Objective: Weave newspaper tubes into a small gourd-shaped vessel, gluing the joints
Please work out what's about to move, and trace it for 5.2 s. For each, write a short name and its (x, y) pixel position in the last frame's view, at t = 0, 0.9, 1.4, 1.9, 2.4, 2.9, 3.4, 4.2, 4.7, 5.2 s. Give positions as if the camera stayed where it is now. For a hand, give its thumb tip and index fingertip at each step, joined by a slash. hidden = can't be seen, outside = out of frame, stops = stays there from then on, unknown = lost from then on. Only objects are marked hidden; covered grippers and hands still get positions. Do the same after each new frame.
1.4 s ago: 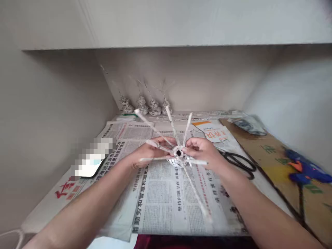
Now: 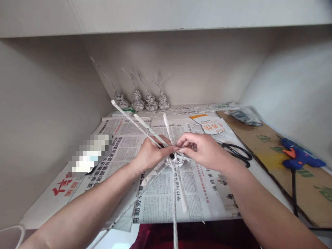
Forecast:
woven newspaper gourd with long spokes: (176, 158) (173, 149) (174, 153) (175, 156) (175, 159) (174, 160) (173, 161) (171, 158) stops
left hand: (178, 148)/(174, 148) (171, 138)/(170, 140) (175, 142)/(174, 143) (177, 144)/(174, 143) (179, 149)/(178, 148) (177, 149)/(177, 148) (180, 152)/(176, 147) (174, 143)/(170, 147) (174, 140)/(168, 142) (175, 141)/(171, 144)
right hand: (182, 149)/(178, 148) (183, 136)/(185, 136) (178, 143)/(173, 140) (178, 142)/(180, 144) (178, 144)/(184, 146) (177, 153)/(179, 145) (176, 153)/(177, 142) (176, 149)/(176, 147) (180, 143)/(176, 141) (176, 145)/(175, 143)

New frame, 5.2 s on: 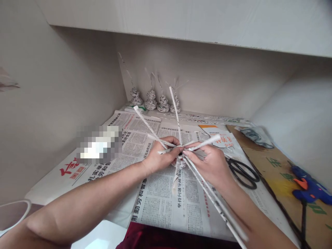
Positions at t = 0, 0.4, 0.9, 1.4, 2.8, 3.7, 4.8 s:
woven newspaper gourd with long spokes: (180, 160) (182, 161) (183, 163) (182, 163) (181, 166) (182, 170) (192, 159)
left hand: (187, 147)/(181, 150) (186, 147)/(181, 148) (187, 148)/(187, 148) (187, 148)/(187, 148) (185, 154)/(185, 148) (186, 158)/(185, 155) (187, 150)/(182, 148)
right hand: (187, 151)/(185, 149) (188, 148)/(186, 150) (190, 145)/(191, 151) (192, 146)/(191, 151) (186, 156)/(190, 155) (186, 160)/(188, 158) (201, 144)/(203, 143)

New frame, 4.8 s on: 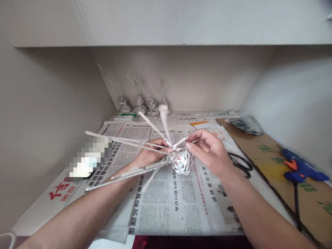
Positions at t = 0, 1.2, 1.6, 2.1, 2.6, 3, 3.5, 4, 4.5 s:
woven newspaper gourd with long spokes: (182, 160) (180, 160) (183, 161) (180, 159) (176, 161) (175, 157) (170, 153) (171, 166) (174, 165)
left hand: (176, 151)/(172, 150) (177, 153)/(173, 151) (173, 154)/(168, 155) (171, 153)/(167, 155) (173, 153)/(170, 154) (169, 149)/(167, 148) (162, 143)/(163, 145) (170, 152)/(166, 152) (170, 151)/(167, 153)
right hand: (187, 144)/(189, 142) (180, 156)/(177, 154) (179, 159)/(179, 151) (179, 161)/(175, 151) (180, 155)/(173, 152) (183, 152)/(180, 145) (199, 148)/(198, 152) (178, 166)/(166, 153) (187, 176)/(177, 165)

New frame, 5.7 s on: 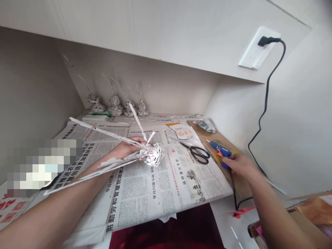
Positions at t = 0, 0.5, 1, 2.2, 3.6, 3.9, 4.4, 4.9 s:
woven newspaper gourd with long spokes: (153, 154) (153, 156) (153, 161) (152, 163) (146, 151) (146, 153) (148, 154) (149, 155)
blue hot glue gun: (223, 152) (200, 156) (180, 160) (174, 167) (228, 151) stops
left hand: (148, 148)/(144, 147) (147, 148)/(145, 147) (148, 148)/(147, 148) (150, 151)/(148, 151) (141, 143)/(140, 142) (144, 144)/(143, 143) stops
right hand: (221, 156)/(228, 164) (201, 164)/(196, 168) (177, 173)/(173, 164) (176, 175)/(176, 176) (227, 154)/(228, 150) (230, 157)/(231, 153) (232, 156)/(232, 154) (229, 163)/(230, 159)

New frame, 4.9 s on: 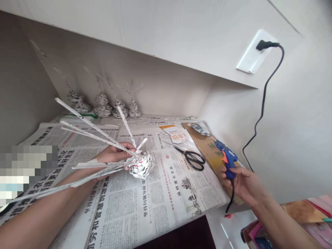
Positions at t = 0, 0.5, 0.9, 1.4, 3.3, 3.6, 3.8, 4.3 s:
woven newspaper gourd with long spokes: (141, 164) (147, 171) (147, 172) (148, 173) hidden hidden (121, 136) (121, 136)
blue hot glue gun: (227, 156) (187, 167) (185, 165) (179, 164) (223, 154) stops
left hand: (137, 154)/(136, 154) (141, 158)/(141, 156) stops
right hand: (227, 170)/(228, 167) (186, 186)/(181, 185) (182, 183)/(182, 187) (177, 185)/(173, 184) (146, 120)/(146, 120) (145, 120)/(145, 120) (146, 120)/(145, 121) (143, 118)/(142, 119)

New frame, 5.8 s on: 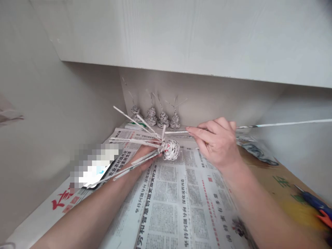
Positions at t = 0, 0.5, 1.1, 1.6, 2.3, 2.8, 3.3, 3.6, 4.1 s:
woven newspaper gourd with long spokes: (170, 149) (172, 154) (174, 160) (174, 162) (174, 164) (175, 165) stops
long rolled newspaper tube: (246, 127) (266, 143) (261, 145) (256, 146) (229, 156) (230, 161) (230, 161) (230, 161) (236, 175)
right hand: (195, 131)/(188, 130) (205, 146)/(194, 147) (205, 148)/(195, 149) (200, 150)/(193, 152) (187, 155)/(185, 156) (185, 155)/(183, 157) (185, 156)/(181, 157) (184, 156)/(181, 157) (184, 159)/(179, 160)

